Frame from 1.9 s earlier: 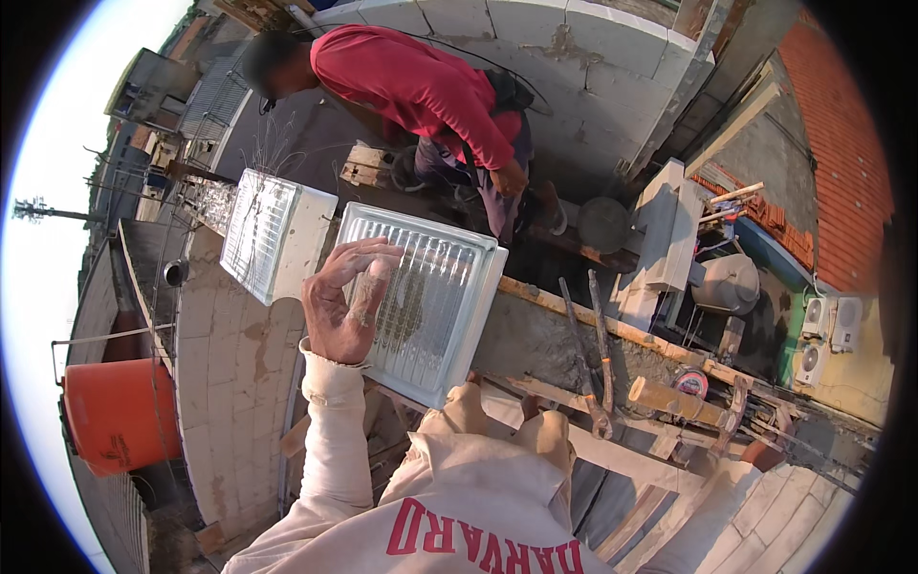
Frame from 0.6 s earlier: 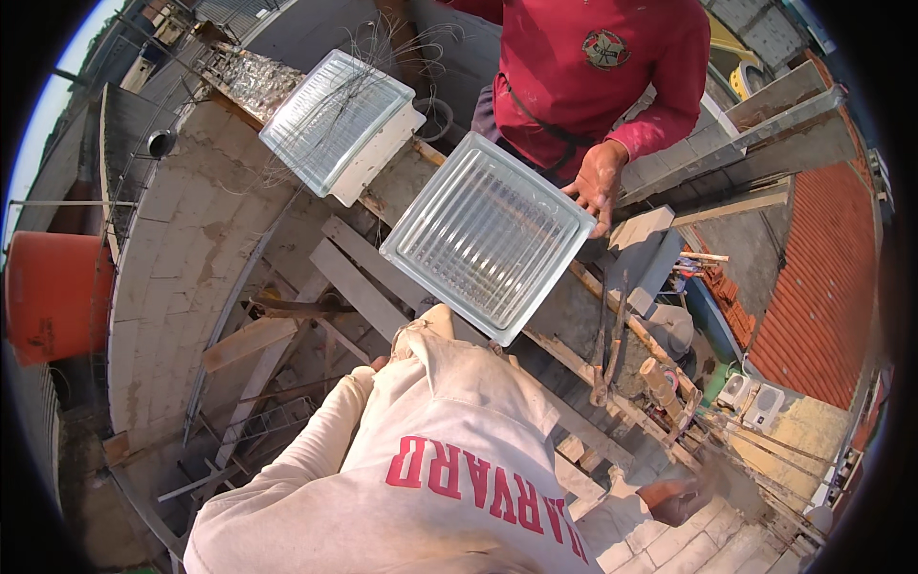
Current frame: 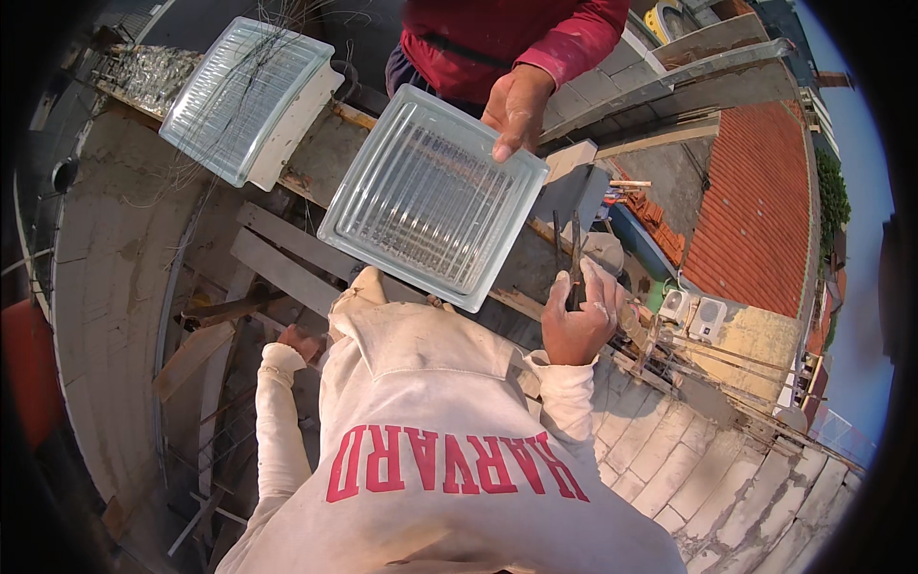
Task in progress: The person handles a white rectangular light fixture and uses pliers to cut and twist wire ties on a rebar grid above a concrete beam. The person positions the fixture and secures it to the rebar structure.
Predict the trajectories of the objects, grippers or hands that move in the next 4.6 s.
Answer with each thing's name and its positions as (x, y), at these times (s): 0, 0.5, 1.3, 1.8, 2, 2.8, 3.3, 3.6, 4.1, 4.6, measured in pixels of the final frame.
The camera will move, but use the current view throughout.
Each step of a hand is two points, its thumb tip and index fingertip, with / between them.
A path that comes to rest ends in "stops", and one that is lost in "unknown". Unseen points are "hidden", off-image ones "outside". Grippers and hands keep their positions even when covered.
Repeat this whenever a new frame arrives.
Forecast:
rusty long-handled pincer pliers: (569, 270) (569, 270) (585, 308) (424, 287) (293, 308) (282, 326) (281, 351) (188, 316) (125, 242) (62, 102)
left hand: (314, 344)/(313, 343) (312, 284)/(315, 288) (413, 307)/(415, 287) (432, 263)/(455, 274) (322, 295)/(319, 312) (292, 340)/(287, 349) (295, 358)/(291, 373) (205, 305)/(211, 315) (79, 145)/(86, 146) (52, 167)/(60, 164)
right hand: (572, 282)/(586, 266) (557, 323)/(581, 304) (571, 340)/(602, 323) (461, 347)/(486, 304) (459, 301)/(489, 258) (428, 260)/(477, 172) (439, 254)/(479, 170) (442, 259)/(481, 172) (474, 258)/(505, 174) (512, 301)/(548, 214)

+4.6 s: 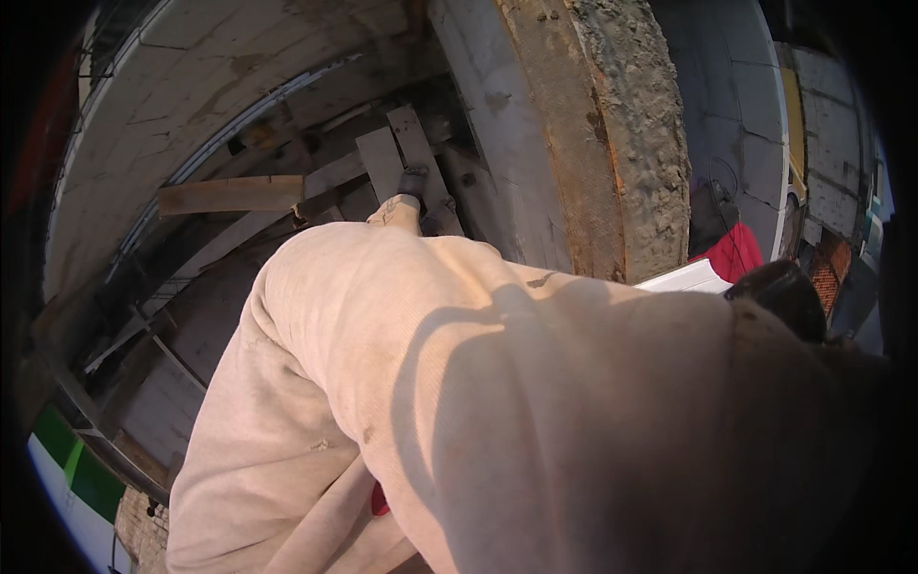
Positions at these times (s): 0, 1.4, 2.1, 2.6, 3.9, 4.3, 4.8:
rusty long-handled pincer pliers: (782, 298) (358, 185) (266, 452) outside (66, 452) (134, 388) (168, 413)
left hand: (675, 432)/(668, 404) (375, 199)/(355, 200) (321, 545)/outside outside (97, 531)/(162, 560) (179, 503)/(220, 473) (190, 511)/(255, 489)
right hand: (604, 441)/(650, 419) (786, 387)/(790, 376) outside outside outside outside outside

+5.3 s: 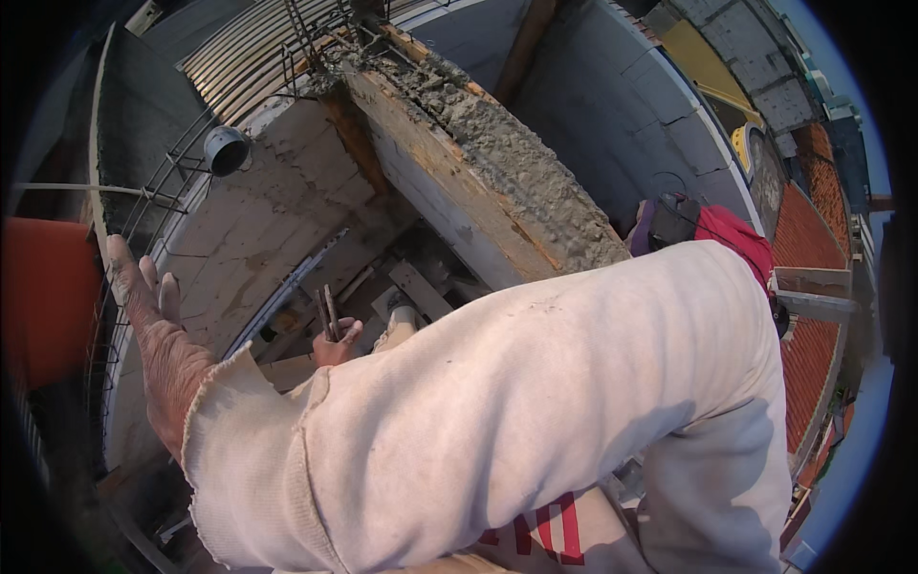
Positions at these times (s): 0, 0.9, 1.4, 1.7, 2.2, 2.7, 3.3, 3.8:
rusty long-handled pincer pliers: (331, 321) (364, 376) (353, 369) (360, 323) (485, 179) (798, 332) (744, 374) (693, 244)
bundle of thin tie wire: (677, 333) (677, 333) (677, 333) (677, 333) (677, 333) (709, 331) (696, 177) (491, 65)
left hand: (357, 328)/(351, 324) (380, 376)/(373, 384) (371, 373)/(365, 381) (373, 336)/(360, 326) (391, 221)/(372, 163) (703, 349)/(696, 305) (727, 202)/(708, 164) (514, 41)/(480, 23)
right hand: (322, 389)/(281, 331) (408, 453)/(367, 429) (304, 246)/(294, 223) (372, 292)/(360, 274) (545, 192)/(538, 176) (767, 343)/(751, 353) (700, 384)/(689, 387) (625, 298)/(614, 278)

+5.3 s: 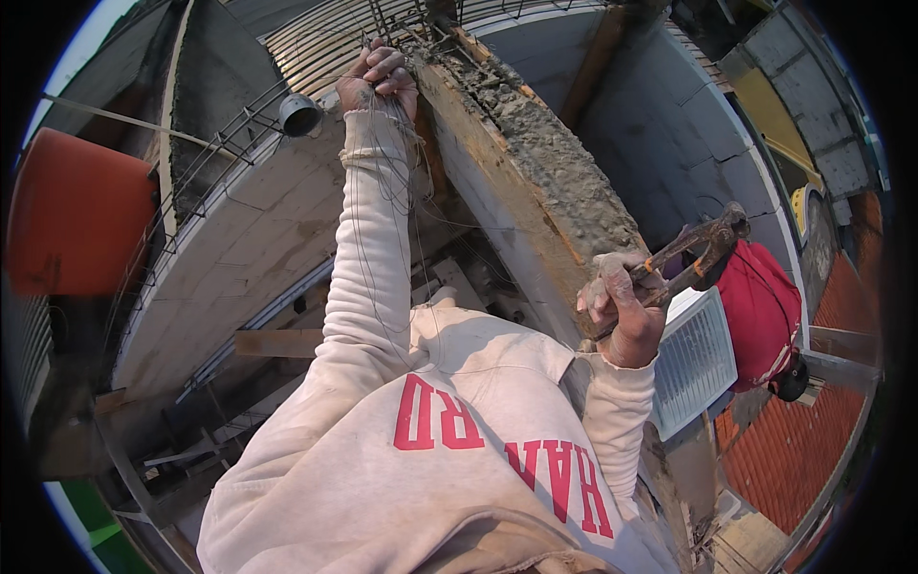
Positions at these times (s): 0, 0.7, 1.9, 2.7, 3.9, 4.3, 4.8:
rusty long-handled pincer pliers: (694, 253) (445, 198) (735, 278) (548, 225) (546, 237) (543, 274) (563, 267)
bundle of thin tie wire: (384, 83) (381, 103) (215, 221) (212, 156) (218, 180) (221, 188) (219, 203)
left hand: (362, 47)/(374, 40) (359, 62)/(380, 51) (201, 204)/(203, 203) (182, 133)/(183, 134) (195, 169)/(191, 176) (196, 173)/(191, 184) (191, 193)/(190, 202)
right hand: (613, 264)/(609, 258) (455, 247)/(462, 244) (675, 305)/(668, 311) (494, 249)/(485, 254) (495, 280)/(499, 275) (494, 298)/(501, 292) (516, 297)/(522, 294)

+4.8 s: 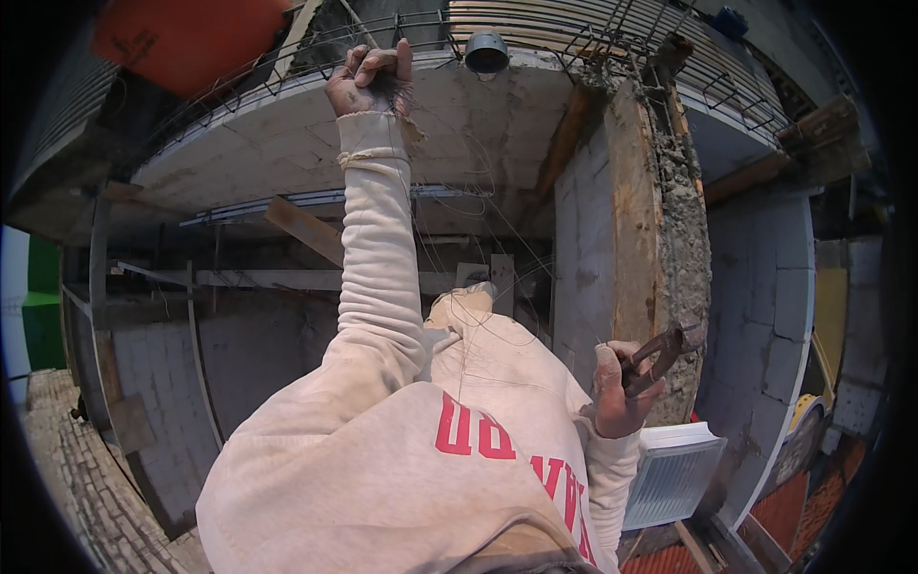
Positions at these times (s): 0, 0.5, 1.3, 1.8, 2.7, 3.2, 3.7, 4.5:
rusty long-handled pincer pliers: (654, 357) (670, 371) (644, 231) (601, 217) (643, 255) (762, 389) (742, 380) outside
bundle of thin tie wire: (384, 82) (374, 106) (434, 110) (467, 126) (426, 140) (302, 155) (276, 146) (619, 117)
few thin strands of tie wire: hidden hidden hidden hidden hidden (689, 401) (664, 385) (708, 549)
left hand: (357, 52)/(353, 59) (338, 70)/(342, 75) (416, 52)/(414, 63) (447, 69)/(454, 82) (411, 95)/(411, 103) (281, 140)/(277, 139) (270, 131)/(256, 127) (668, 109)/(666, 59)
right hand: (603, 356)/(607, 355) (620, 363)/(622, 362) (579, 246)/(568, 250) (539, 247)/(525, 244) (578, 279)/(571, 280) (719, 409)/(717, 400) (691, 398)/(692, 384) outside/(701, 572)

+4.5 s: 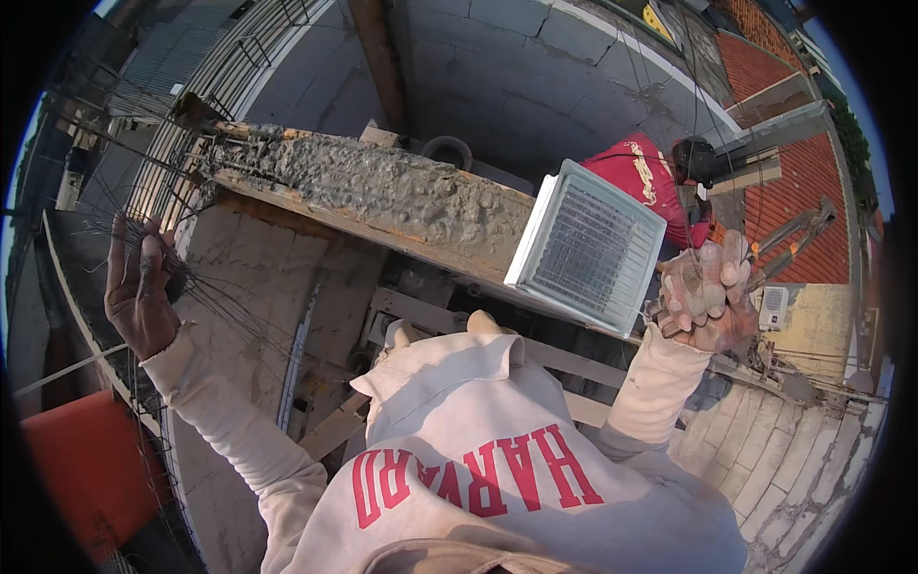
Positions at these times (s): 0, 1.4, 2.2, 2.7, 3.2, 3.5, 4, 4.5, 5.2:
rusty long-handled pincer pliers: (786, 243) outside (664, 568) (668, 561) (663, 565) (699, 555) (794, 525) (555, 291) (493, 298)
bundle of thin tie wire: (169, 267) (689, 225) (662, 253) (684, 282) (681, 268) (681, 268) (681, 268) hidden hidden
few thin strands of tie wire: (696, 251) (660, 544) (663, 529) (669, 520) (660, 526) (698, 513) (793, 463) (629, 216) (326, 154)
left hand: (147, 244)/(127, 219) (708, 246)/(694, 231) (665, 272)/(683, 274) (683, 322)/(701, 310) (653, 348)/(700, 336) (663, 337)/(704, 341) (674, 347)/(692, 327) (617, 177)/(643, 203) (291, 118)/(310, 119)
right hand: (742, 281)/(729, 272) (654, 570)/(659, 562) (655, 552)/(658, 543) (660, 545)/(662, 536) (654, 548)/(656, 542) (691, 534)/(692, 529) (788, 479)/(788, 471) (626, 289)/(647, 270) (511, 310)/(492, 270)

